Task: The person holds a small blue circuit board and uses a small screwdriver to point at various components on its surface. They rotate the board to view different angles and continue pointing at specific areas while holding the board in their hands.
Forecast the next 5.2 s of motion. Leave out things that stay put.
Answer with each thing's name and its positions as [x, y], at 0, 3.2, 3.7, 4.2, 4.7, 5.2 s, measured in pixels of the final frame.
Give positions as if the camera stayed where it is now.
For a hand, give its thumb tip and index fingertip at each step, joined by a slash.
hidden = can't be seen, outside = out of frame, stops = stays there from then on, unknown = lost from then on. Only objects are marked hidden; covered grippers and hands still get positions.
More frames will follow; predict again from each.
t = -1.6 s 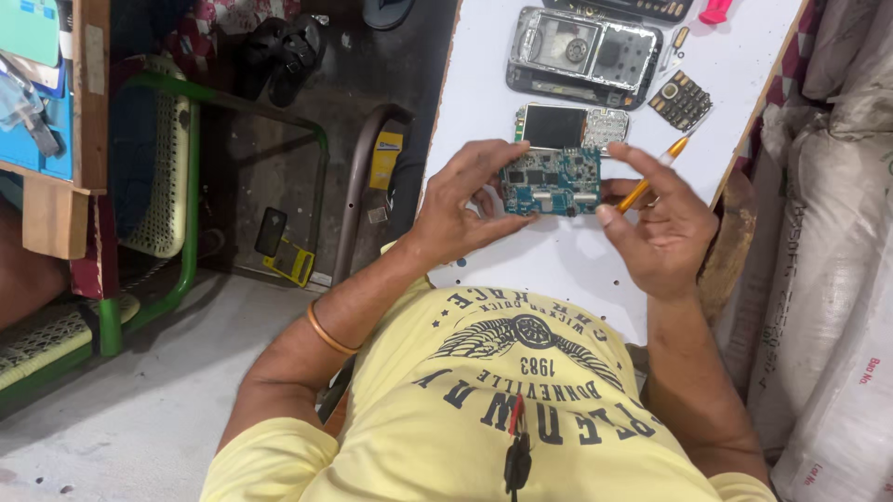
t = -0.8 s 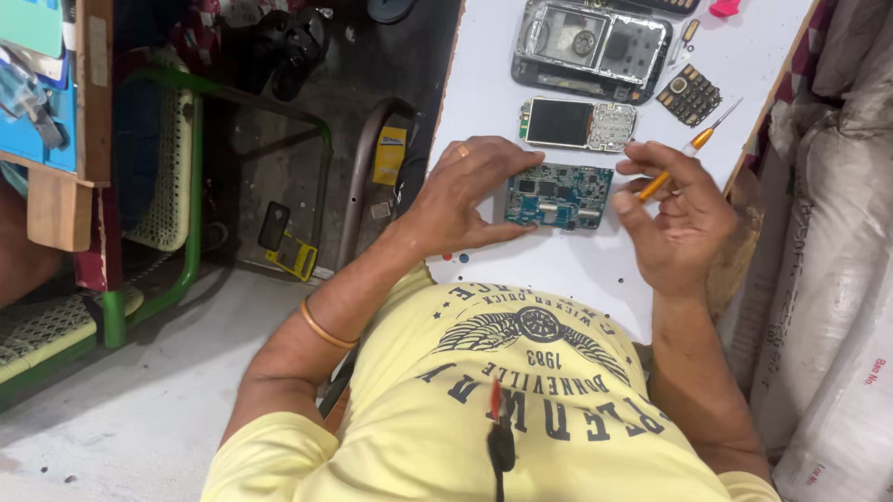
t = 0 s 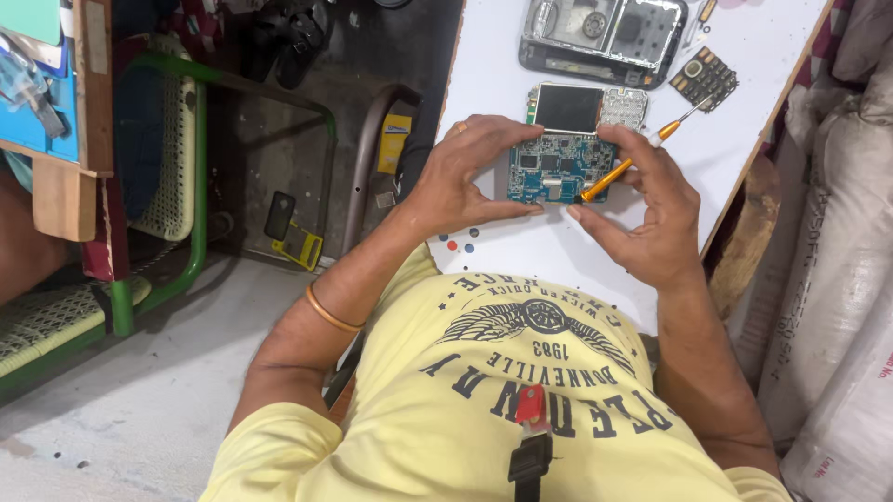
blue circuit board: [558, 169] [587, 187] [585, 189] [567, 192] [580, 196] [577, 218]
small orange screwdriver: [642, 152] [678, 159] [683, 145] [655, 151] [667, 153] [636, 176]
right hand: [573, 210]/[613, 132] [579, 231]/[637, 159] [584, 240]/[632, 159] [570, 239]/[610, 157] [584, 250]/[620, 160] [610, 229]/[603, 187]

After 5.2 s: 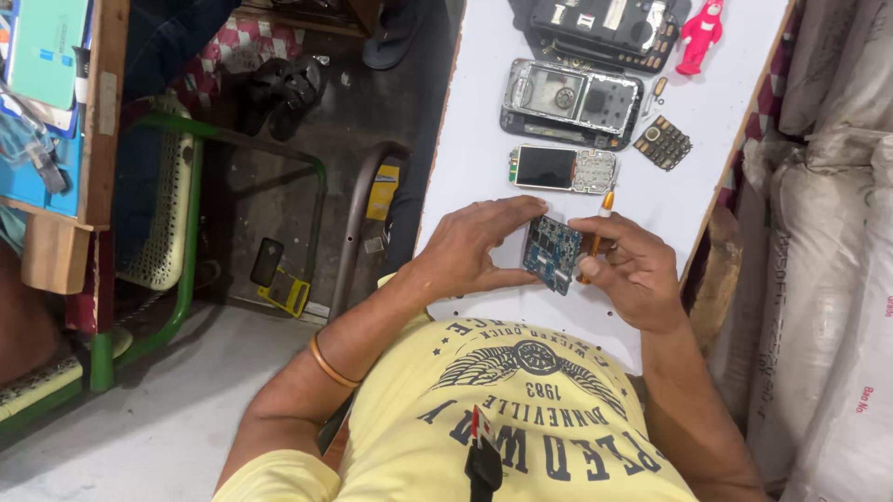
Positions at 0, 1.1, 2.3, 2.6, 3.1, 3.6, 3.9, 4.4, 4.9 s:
blue circuit board: [553, 254] [552, 247] [551, 264] [556, 268] [552, 255] [555, 246] [555, 245] [569, 228] [569, 223]
small orange screwdriver: [604, 215] [601, 208] [596, 217] [616, 254] [627, 220] [622, 211] [621, 210] [650, 197] [651, 192]
left hand: [537, 282]/[543, 206] [535, 275]/[548, 203] [534, 287]/[553, 223] [531, 311]/[548, 233] [526, 297]/[546, 219] [529, 211]/[526, 148] [534, 187]/[537, 135] [522, 195]/[531, 155] [537, 265]/[536, 170]
right hand: [584, 264]/[576, 225] [574, 277]/[573, 220] [593, 262]/[584, 245] [592, 284]/[594, 238] [568, 297]/[597, 224] [579, 286]/[596, 214] [577, 285]/[595, 213] [584, 272]/[614, 201] [583, 268]/[614, 198]

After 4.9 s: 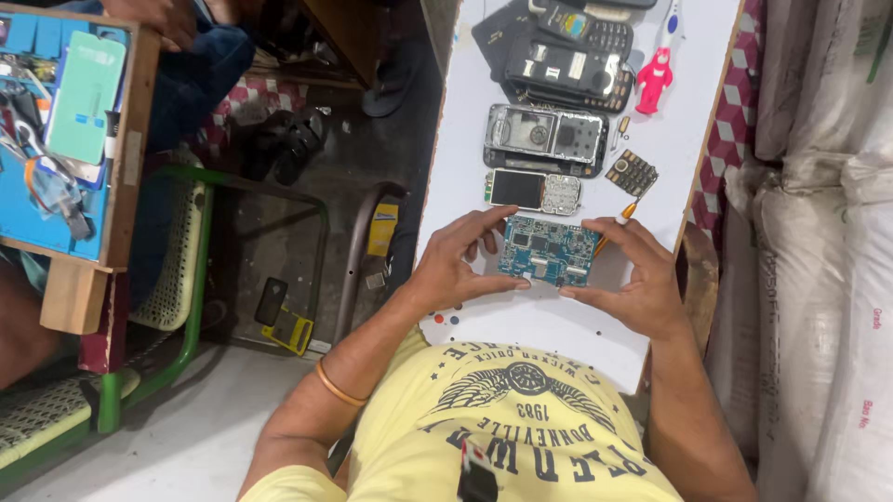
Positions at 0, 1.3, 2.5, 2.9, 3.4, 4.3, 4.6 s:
left hand: [521, 292]/[515, 204] [514, 290]/[508, 212] [525, 266]/[514, 198] [520, 244]/[513, 200] [500, 226]/[511, 192] [515, 248]/[508, 184] [528, 278]/[515, 192]

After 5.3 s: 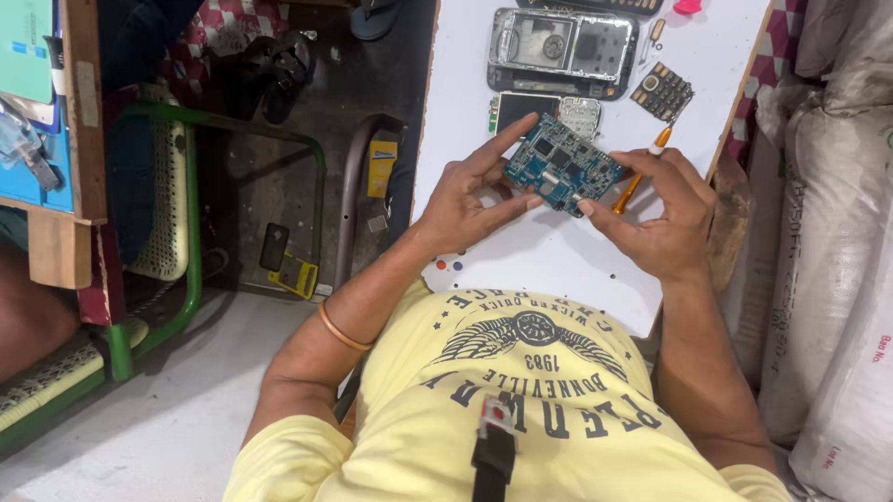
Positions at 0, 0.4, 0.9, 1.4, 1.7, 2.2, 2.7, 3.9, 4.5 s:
blue circuit board: [564, 165] [562, 163] [561, 163] [550, 180] [549, 182] [545, 178] [543, 179] [562, 168] [564, 171]
small orange screwdriver: [647, 159] [635, 167] [627, 172] [643, 161] [650, 162] [624, 174] [622, 177] [662, 156] [651, 162]
left hand: [534, 204]/[526, 114] [522, 177]/[521, 112] [517, 165]/[526, 119] [530, 180]/[538, 128] [528, 180]/[539, 133] [526, 176]/[536, 130] [527, 175]/[536, 131] [534, 226]/[550, 133] [525, 225]/[547, 136]
right hand: [586, 204]/[616, 158] [589, 203]/[607, 188] [583, 207]/[597, 186] [598, 188]/[612, 173] [600, 188]/[616, 167] [584, 194]/[593, 167] [583, 197]/[590, 178] [609, 186]/[626, 166] [602, 190]/[617, 169]

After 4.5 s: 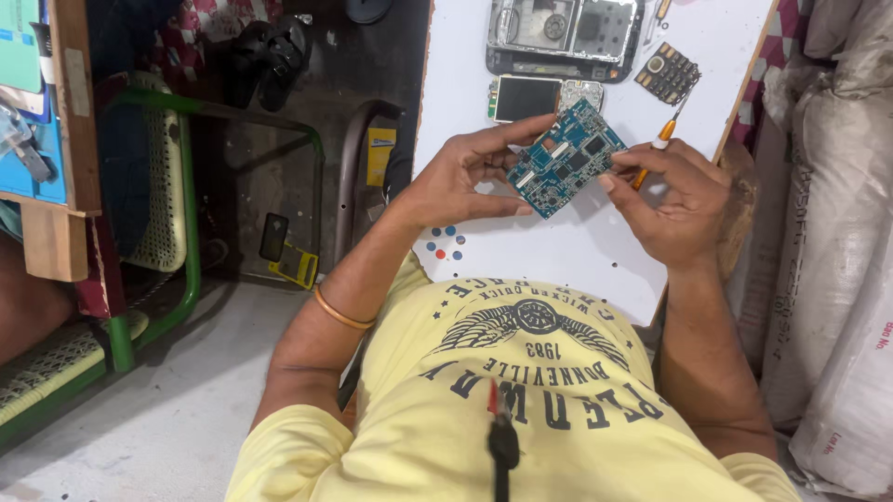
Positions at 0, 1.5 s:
blue circuit board: [567, 158] [532, 166]
left hand: [526, 213]/[549, 121] [513, 154]/[524, 116]

